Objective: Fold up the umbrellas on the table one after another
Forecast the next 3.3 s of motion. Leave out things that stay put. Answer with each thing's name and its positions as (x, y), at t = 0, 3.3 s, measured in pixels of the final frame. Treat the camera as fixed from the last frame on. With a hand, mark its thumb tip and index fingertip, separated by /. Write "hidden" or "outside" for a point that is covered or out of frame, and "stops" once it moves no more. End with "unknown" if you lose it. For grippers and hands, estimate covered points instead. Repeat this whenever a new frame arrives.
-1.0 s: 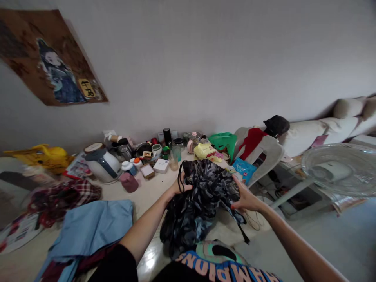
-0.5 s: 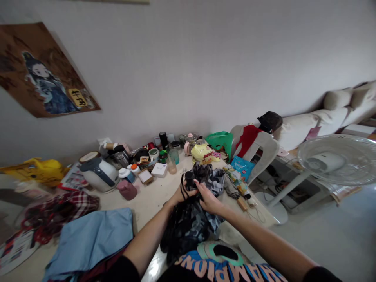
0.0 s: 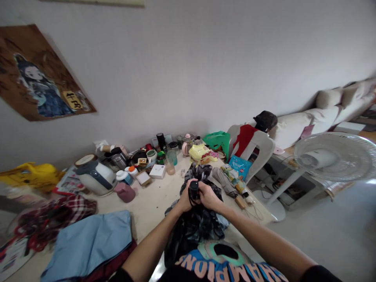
grey camouflage umbrella: (196, 210) (193, 196)
right hand: (201, 190)/(194, 188) (211, 207)/(205, 212)

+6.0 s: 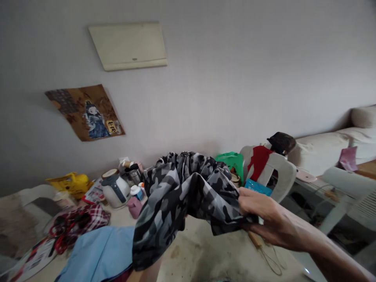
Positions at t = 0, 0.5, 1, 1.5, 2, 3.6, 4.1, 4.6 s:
grey camouflage umbrella: (185, 192) (182, 185) (179, 179) (177, 175) (178, 167) (184, 169) (185, 173) (183, 179)
right hand: (241, 216)/(247, 225) (238, 201)/(228, 173) (253, 174)/(249, 173) (225, 181)/(226, 164) (234, 176)/(241, 161) (218, 177)/(224, 160) (234, 182)/(239, 186) (224, 202)/(228, 204)

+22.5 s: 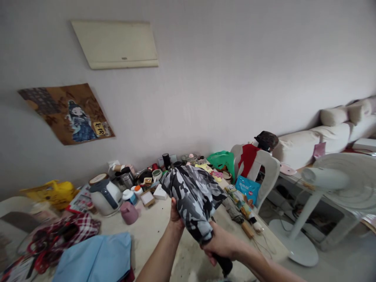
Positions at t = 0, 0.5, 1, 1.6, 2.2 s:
grey camouflage umbrella: (194, 200) (199, 211) (193, 204) (195, 202) (208, 207)
right hand: (205, 251)/(206, 246) (218, 261)/(210, 264) (200, 255)/(203, 245) (202, 244)/(206, 236) (221, 198)/(204, 183)

